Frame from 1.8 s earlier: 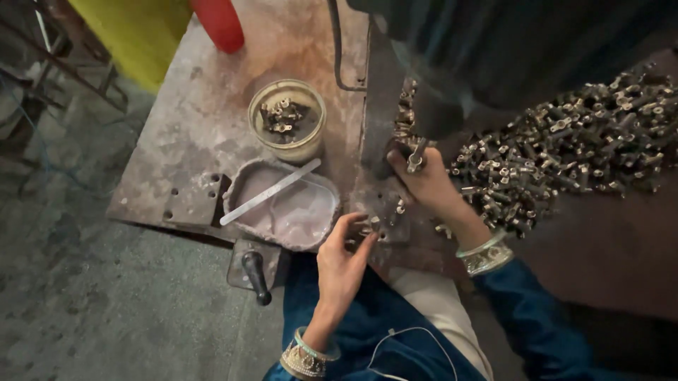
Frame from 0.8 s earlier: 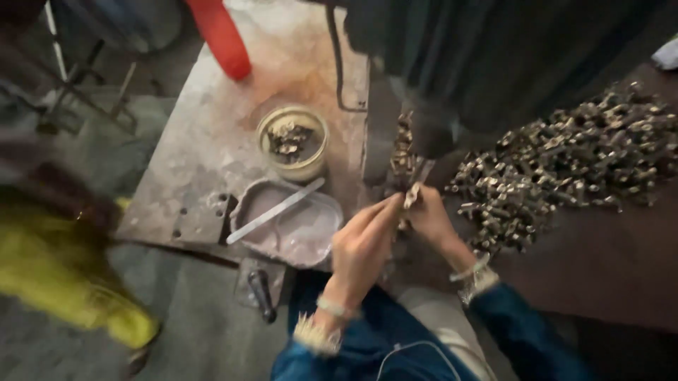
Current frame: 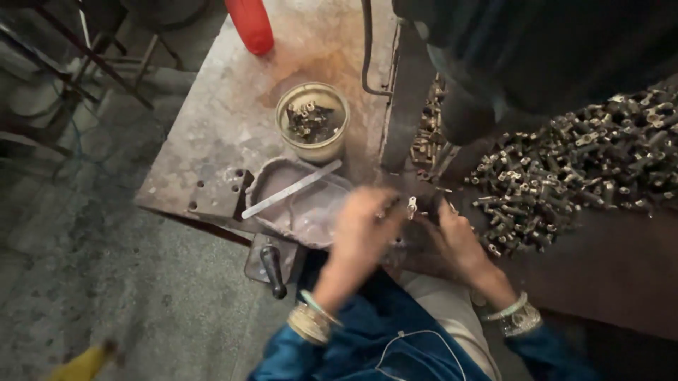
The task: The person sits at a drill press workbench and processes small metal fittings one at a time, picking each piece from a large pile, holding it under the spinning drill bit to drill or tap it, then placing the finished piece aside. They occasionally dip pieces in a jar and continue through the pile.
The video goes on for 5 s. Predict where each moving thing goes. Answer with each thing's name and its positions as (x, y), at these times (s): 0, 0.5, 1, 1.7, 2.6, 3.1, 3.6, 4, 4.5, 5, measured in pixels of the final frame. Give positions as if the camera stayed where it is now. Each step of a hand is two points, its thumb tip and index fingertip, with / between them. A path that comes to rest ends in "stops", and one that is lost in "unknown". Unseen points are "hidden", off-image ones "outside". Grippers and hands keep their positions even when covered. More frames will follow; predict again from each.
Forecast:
small brass valve fitting: (411, 206) (427, 174) (413, 162) (418, 156) (418, 152) (423, 157) (426, 166) stops
small brass valve fitting: hidden hidden hidden (440, 218) (406, 220) (391, 221) stops
dark holder block: (429, 205) (444, 176) (424, 170) (439, 156) (438, 154) (434, 169) (439, 177) (434, 179) stops
left hand: (391, 201)/(385, 182) (413, 194)/(398, 172) (437, 200)/(405, 178) (419, 239)/(443, 216) (400, 226)/(403, 209) (372, 250)/(379, 235) (320, 235)/(326, 228) (353, 247)/(352, 238) (381, 243)/(371, 238) (380, 204)/(378, 198)
right hand: (426, 220)/(430, 200) (431, 185)/(424, 176) (411, 181)/(418, 174) (427, 169)/(411, 161) (426, 166)/(411, 155) (422, 172)/(417, 161) (423, 180)/(417, 171) stops

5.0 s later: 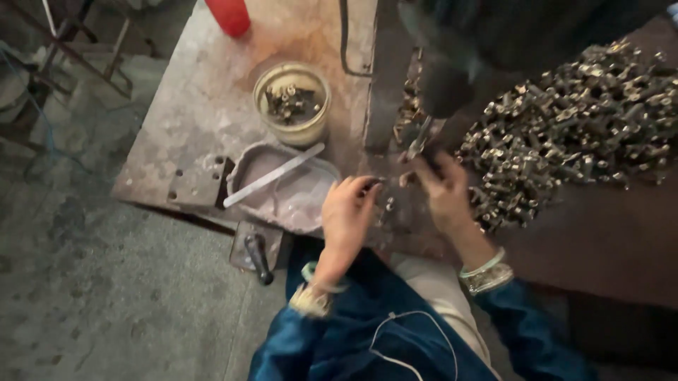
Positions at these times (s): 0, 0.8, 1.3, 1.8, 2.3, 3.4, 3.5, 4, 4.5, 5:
small brass valve fitting: (416, 145) (411, 165) (367, 149) hidden hidden hidden hidden hidden hidden hidden
small brass valve fitting: (389, 204) (389, 204) (389, 204) (408, 159) (408, 148) (416, 130) (411, 134) (412, 133) (417, 140) (418, 143)
small brass valve fitting: hidden hidden hidden hidden hidden (460, 169) (452, 170) (416, 182) (379, 194) (379, 194)
dark holder block: (429, 157) (426, 161) (410, 196) (423, 171) (423, 153) (437, 128) (431, 132) (432, 131) (428, 150) (432, 153)
left hand: (375, 187)/(373, 180) (394, 170)/(396, 144) (351, 153)/(351, 137) (405, 176)/(403, 156) (423, 210)/(427, 199) (403, 215)/(423, 194) (400, 216)/(416, 190) (431, 185)/(430, 177) (318, 217)/(324, 206) (314, 207)/(316, 198)
right hand: (416, 156)/(408, 147) (418, 170)/(413, 156) (419, 218)/(408, 199) (413, 176)/(407, 161) (411, 160)/(406, 154) (423, 145)/(408, 139) (423, 146)/(408, 136) (423, 146)/(408, 140) (418, 152)/(412, 140) (418, 156)/(413, 146)

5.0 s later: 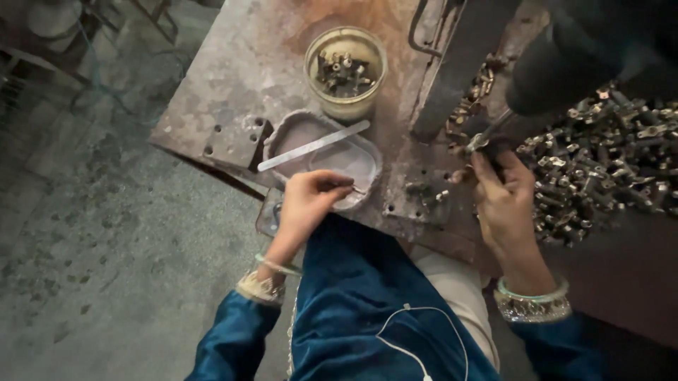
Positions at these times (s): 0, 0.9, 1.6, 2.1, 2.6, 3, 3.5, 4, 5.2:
small brass valve fitting: (478, 141) (472, 139) (472, 142) (448, 185) (383, 88) hidden hidden hidden hidden
small brass valve fitting: (441, 196) (441, 196) (441, 196) (441, 196) (441, 196) (493, 153) (511, 133) (551, 123) (529, 139)
dark holder block: (492, 155) (488, 153) (488, 156) (465, 190) (448, 195) (479, 172) (479, 151) (483, 142) (487, 141)
left hand: (349, 189)/(352, 180) (404, 201)/(415, 183) (410, 211)/(405, 183) (427, 193)/(449, 166) (391, 145)/(386, 118) (465, 177)/(467, 151) (457, 220)/(470, 209) (520, 188)/(547, 171) (442, 225)/(469, 200)
right hand: (476, 156)/(472, 144) (471, 152)/(463, 142) (470, 157)/(464, 143) (457, 192)/(456, 175) (455, 221)/(451, 199) (465, 178)/(462, 162) (460, 160)/(455, 149) (466, 150)/(461, 133) (469, 155)/(457, 140)

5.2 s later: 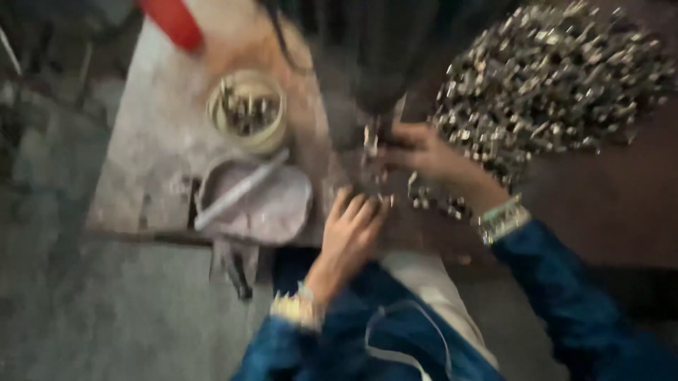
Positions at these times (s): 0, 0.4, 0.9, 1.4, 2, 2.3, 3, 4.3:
small brass valve fitting: (370, 140) (369, 139) (336, 147) (287, 174) (307, 173) (322, 174) (336, 158) (230, 129)
small brass valve fitting: (386, 200) (367, 201) (343, 203) stops
dark holder block: (390, 138) (387, 133) (391, 148) (392, 154) (389, 157) (388, 150) (389, 147) (381, 192)
left hand: (375, 224)/(388, 196) (377, 207)/(380, 186) (375, 237)/(375, 224) (289, 231)/(294, 224) (356, 241)/(350, 235) (358, 233)/(353, 221) (347, 202)/(345, 175) (297, 177)/(281, 158)
right hand: (378, 155)/(366, 144) (377, 147)/(361, 138) (377, 157)/(366, 150) (379, 158)/(372, 152) (375, 159)/(367, 154) (376, 158)/(367, 150) (381, 153)/(372, 146) (392, 212)/(383, 198)

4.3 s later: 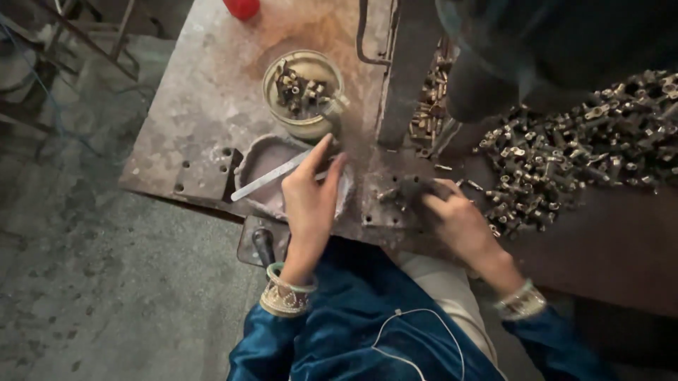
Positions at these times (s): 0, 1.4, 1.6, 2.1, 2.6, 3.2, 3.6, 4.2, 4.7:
small brass valve fitting: (389, 196) (436, 133) (433, 136) (437, 135) (438, 137) (433, 143) (429, 147) stops
small brass valve fitting: hidden hidden hidden (452, 220) (427, 211) (403, 201) stops
dark holder block: (424, 193) (434, 145) (431, 148) (446, 132) (448, 133) (444, 152) stops
left hand: (350, 164)/(336, 142) (456, 223)/(464, 199) (455, 217)/(456, 192) (437, 231)/(445, 212) (401, 214)/(404, 182) (358, 225)/(364, 210) (318, 218)/(324, 207) (381, 233)/(379, 223) (379, 210)/(388, 189)
right hand: (432, 215)/(425, 199) (413, 151)/(409, 146) (414, 153)/(414, 144) (428, 148)/(414, 140) (433, 148)/(420, 140) (429, 155)/(422, 145) (432, 159)/(426, 147) (431, 162)/(421, 156) (432, 161)/(424, 149)

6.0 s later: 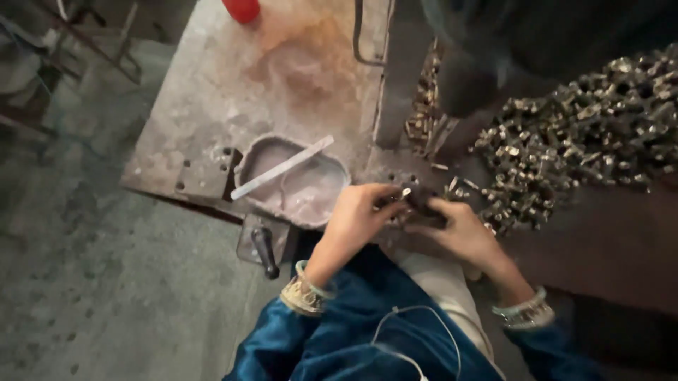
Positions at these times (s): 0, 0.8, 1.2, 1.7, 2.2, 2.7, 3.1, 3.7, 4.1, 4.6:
small brass valve fitting: (405, 195) (348, 133) stops
small brass valve fitting: hidden (430, 139) (420, 134) (418, 134) (417, 136) (422, 134) (426, 145) (422, 143) stops
small brass valve fitting: hidden hidden hidden (433, 244) (403, 194) (397, 196) stops
dark holder block: (423, 202) (445, 153) (440, 127) (439, 131) (438, 135) (437, 147) stops
left hand: (395, 196)/(391, 179) (422, 159)/(422, 132) (444, 207)/(452, 188) (427, 233)/(432, 219) (399, 233)/(415, 198) (441, 227)/(446, 213) (317, 210)/(322, 203) (346, 225)/(346, 215) (383, 224)/(381, 214) (382, 198)/(389, 181)
right hand: (418, 221)/(413, 203) (430, 158)/(423, 146) (430, 146)/(418, 144) (428, 147)/(412, 141) (425, 152)/(411, 143) (421, 153)/(417, 142) stops

